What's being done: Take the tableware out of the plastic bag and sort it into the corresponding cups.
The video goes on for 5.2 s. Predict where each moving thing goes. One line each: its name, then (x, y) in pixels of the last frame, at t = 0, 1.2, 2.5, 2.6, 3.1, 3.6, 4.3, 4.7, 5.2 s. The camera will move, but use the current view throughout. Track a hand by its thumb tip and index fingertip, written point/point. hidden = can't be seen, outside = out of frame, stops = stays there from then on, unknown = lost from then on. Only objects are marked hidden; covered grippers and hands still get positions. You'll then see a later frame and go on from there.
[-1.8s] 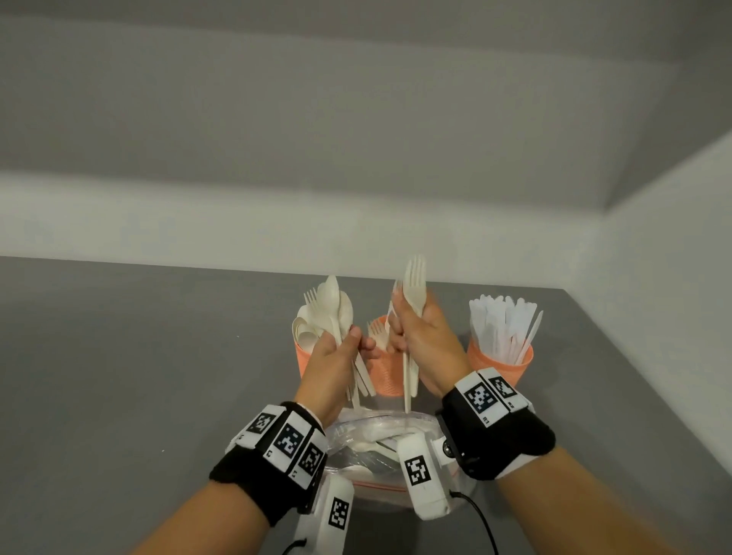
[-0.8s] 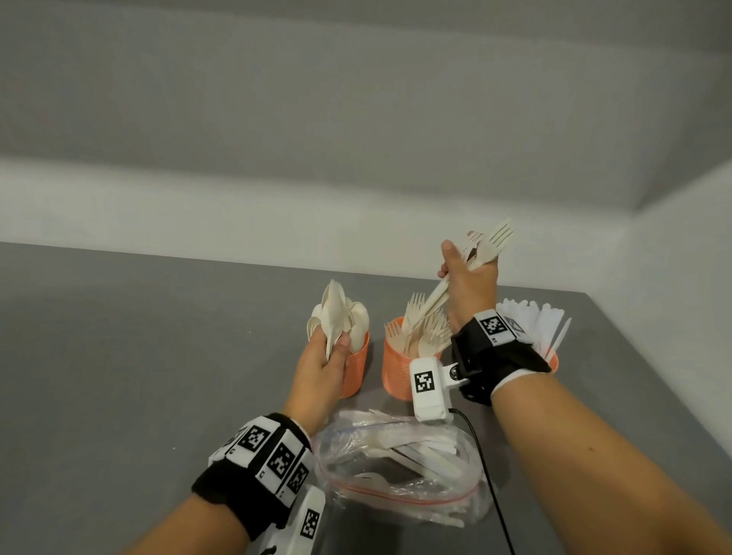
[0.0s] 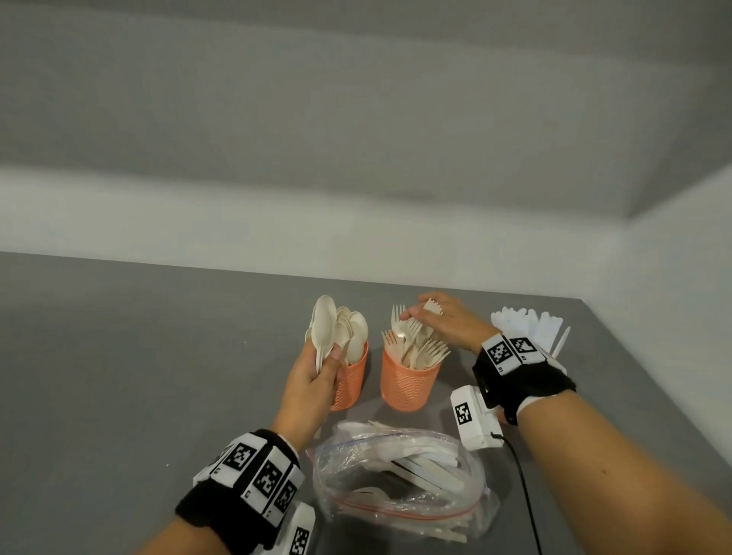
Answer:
clear plastic zip bag: (400, 478) (400, 478) (388, 495) (392, 484) (412, 464) (413, 481) (419, 481) (432, 481) (433, 485)
bunch of cream spoons: (323, 334) (390, 288) hidden hidden hidden hidden hidden hidden hidden
bundle of cream cutlery, mostly forks: (417, 469) (417, 469) (417, 469) (417, 469) (417, 469) (393, 480) (412, 471) (420, 468) (427, 463)
left hand: (339, 343)/(340, 339) (367, 354)/(330, 298) (391, 435)/(377, 423) (372, 463)/(359, 435) (391, 419)/(383, 404) (378, 415)/(383, 394) (369, 438)/(400, 418) (391, 411)/(391, 417) (385, 408)/(388, 412)
right hand: (407, 311)/(403, 320) (387, 257)/(396, 220) (393, 435)/(402, 449) (401, 484)/(413, 473) (402, 484)/(418, 442) (398, 515)/(391, 425) (403, 488)/(394, 435) (407, 488)/(402, 431) (408, 478)/(406, 432)

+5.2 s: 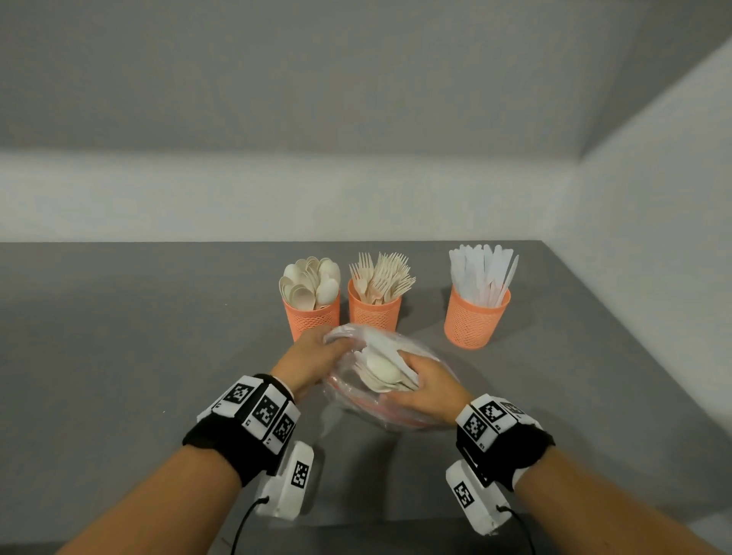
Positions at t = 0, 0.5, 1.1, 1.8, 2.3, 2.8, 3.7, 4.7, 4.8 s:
clear plastic zip bag: (387, 378) (375, 399) stops
bundle of cream cutlery, mostly forks: (387, 370) (458, 331) (392, 326) (380, 325) (382, 322) (381, 325) (373, 315) (367, 312) (368, 312)
white plastic knives: hidden (498, 312) (424, 291) (413, 311) (435, 288) (433, 275) (427, 294) (485, 279) hidden
left hand: (355, 340)/(358, 344) (301, 380)/(319, 351) (424, 349)/(410, 310) (399, 321)/(410, 326) (397, 332)/(394, 333) (396, 336)/(400, 338) (387, 307)/(398, 304) (382, 300)/(397, 298) (382, 304)/(395, 292)
right hand: (379, 396)/(377, 361) (446, 306)/(448, 305) (393, 289)/(368, 293) (407, 298)/(390, 313) (414, 275)/(411, 279) (408, 267)/(415, 280) (415, 275)/(400, 288) (478, 253)/(489, 236) (477, 239)/(493, 213)

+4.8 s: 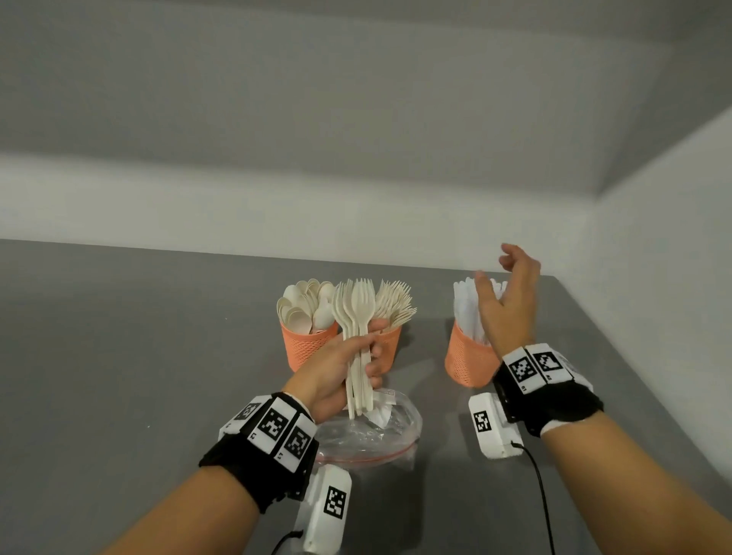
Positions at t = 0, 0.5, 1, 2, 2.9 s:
bundle of cream cutlery, mostly forks: (357, 346) (356, 346) (365, 343) (399, 278) hidden
cream plastic spoon: hidden (349, 334) (350, 331) (309, 319) (339, 302)
left hand: (377, 334)/(392, 322) (380, 338)/(390, 322) (367, 335)/(377, 318) (319, 309)/(331, 314) (352, 315)/(347, 306)
right hand: (481, 274)/(500, 248) (358, 314)/(363, 306) (362, 304)/(364, 313) (399, 254)/(400, 246) (335, 272)/(324, 254)

